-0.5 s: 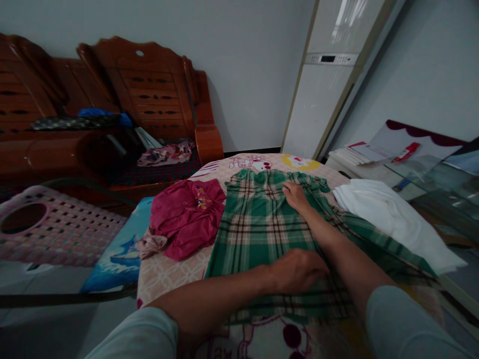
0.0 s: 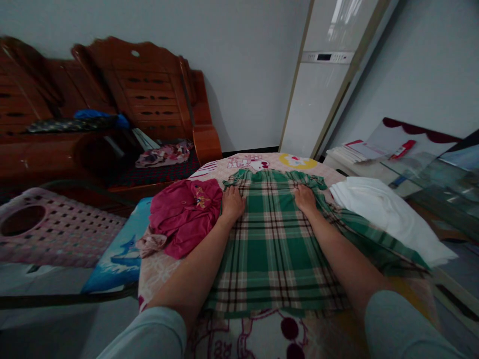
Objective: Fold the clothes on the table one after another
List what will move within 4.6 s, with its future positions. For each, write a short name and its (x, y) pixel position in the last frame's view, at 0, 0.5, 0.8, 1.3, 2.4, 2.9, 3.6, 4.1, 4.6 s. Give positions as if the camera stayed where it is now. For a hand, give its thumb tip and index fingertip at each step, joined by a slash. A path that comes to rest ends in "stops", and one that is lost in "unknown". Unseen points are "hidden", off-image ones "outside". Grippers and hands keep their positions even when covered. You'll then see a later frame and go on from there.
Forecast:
green plaid garment: (272, 225) (273, 225) (275, 227) (281, 220) (277, 224) (279, 223) (294, 227) (306, 228) (307, 230)
left hand: (243, 197)/(237, 190) (246, 198)/(238, 187) (248, 197)/(242, 187) (224, 190)/(226, 186) (224, 188)/(225, 181) (229, 181)/(224, 183) (251, 165)/(250, 166) (272, 174)/(270, 173) (279, 185)/(284, 181)
right hand: (294, 189)/(293, 189) (289, 189)/(293, 181) (278, 217)/(278, 204) (253, 266)/(246, 267) (214, 295)/(201, 291) (221, 299)/(216, 292) (261, 298)/(252, 300) (301, 300)/(296, 294) (305, 297)/(314, 301)

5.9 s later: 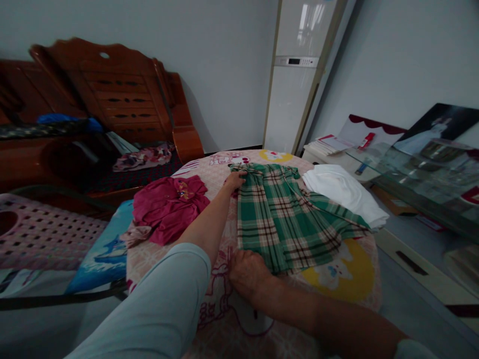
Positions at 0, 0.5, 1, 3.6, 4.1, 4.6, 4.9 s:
green plaid garment: (280, 212) (273, 212) (252, 215) (260, 217) stops
left hand: (243, 181)/(246, 173) (230, 180)/(232, 170) unknown
right hand: (240, 269)/(239, 269) (221, 274)/(222, 277) (185, 289)/(190, 290) (330, 217)/(326, 217) (330, 221)/(329, 222) (301, 213)/(301, 211) (279, 217)/(279, 217)

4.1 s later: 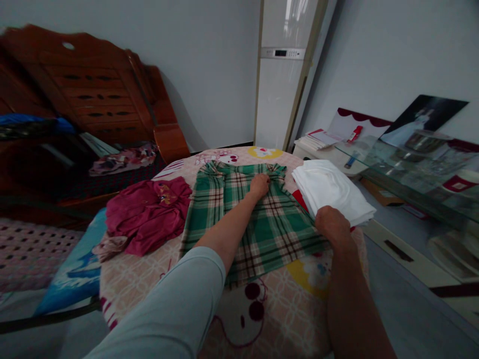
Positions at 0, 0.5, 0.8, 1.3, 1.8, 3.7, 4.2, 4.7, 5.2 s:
green plaid garment: (251, 219) (250, 219) (251, 220) (251, 219) (251, 217) (257, 215) (251, 215) (236, 216) (235, 214)
left hand: (268, 182)/(271, 182) (263, 169)/(266, 168) (260, 163)/(261, 161) (263, 161)/(265, 159) (267, 163)/(272, 158) unknown
right hand: (320, 218)/(319, 219) (291, 212)/(291, 209) (269, 217)/(270, 217) (269, 216)/(270, 216) (269, 217)/(269, 216) (323, 217)/(317, 217) (308, 218)/(306, 222) (253, 242)/(249, 243) (247, 248)/(248, 253)

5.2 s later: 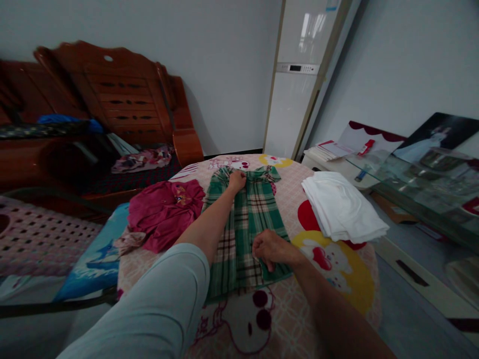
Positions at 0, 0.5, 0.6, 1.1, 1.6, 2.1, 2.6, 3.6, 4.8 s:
left hand: (243, 180)/(246, 177) (235, 209)/(239, 204) (235, 215)/(240, 209) (259, 272)/(277, 277) (263, 264)/(274, 264) (261, 266)/(271, 264) (261, 278)/(270, 280) (243, 240)/(246, 239) (221, 272)/(235, 276)
right hand: (256, 254)/(257, 259) (268, 266)/(268, 261) (276, 247)/(275, 246) (305, 259)/(302, 255) (309, 268)/(311, 274) (303, 274)/(311, 279) (311, 283)/(317, 290) (260, 272)/(261, 271) (278, 269)/(271, 274)

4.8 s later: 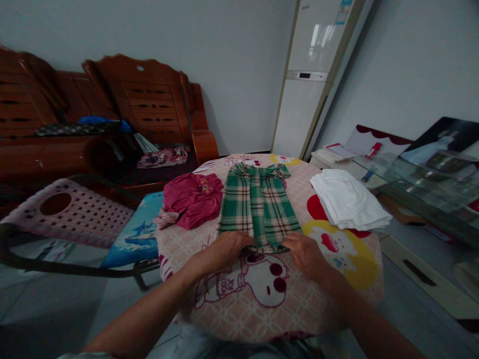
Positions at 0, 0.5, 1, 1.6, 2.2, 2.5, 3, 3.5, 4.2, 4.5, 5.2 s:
green plaid garment: (256, 205) (255, 194) (255, 191) (255, 191) (255, 189) (255, 189) (256, 188) (257, 188) (267, 213) (269, 221) (268, 228)
left hand: (241, 246)/(252, 251) (236, 186)/(246, 190) (256, 214)/(262, 208) (256, 214)/(264, 206) (238, 217)/(247, 208) (238, 211)/(246, 208) (247, 205)/(249, 205) (235, 207)/(243, 208) (252, 251)/(262, 256) (261, 257)/(267, 260) unknown
right hand: (289, 248)/(283, 253) (279, 187)/(270, 188) (283, 200)/(280, 197) (280, 190)/(277, 186) (277, 218)/(271, 217) (277, 213)/(274, 217) (267, 216)/(271, 212) (287, 213)/(279, 214) (310, 245)/(307, 252) (311, 248)/(307, 257) (253, 212)/(250, 205)

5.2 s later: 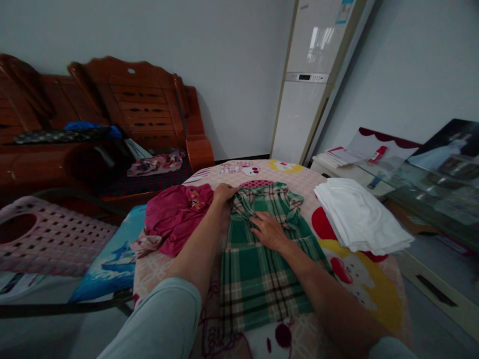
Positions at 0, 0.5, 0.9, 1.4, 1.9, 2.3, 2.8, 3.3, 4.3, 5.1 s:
right hand: (251, 230)/(248, 221) (252, 230)/(248, 222) (253, 230)/(249, 223) (257, 224)/(257, 222) stops

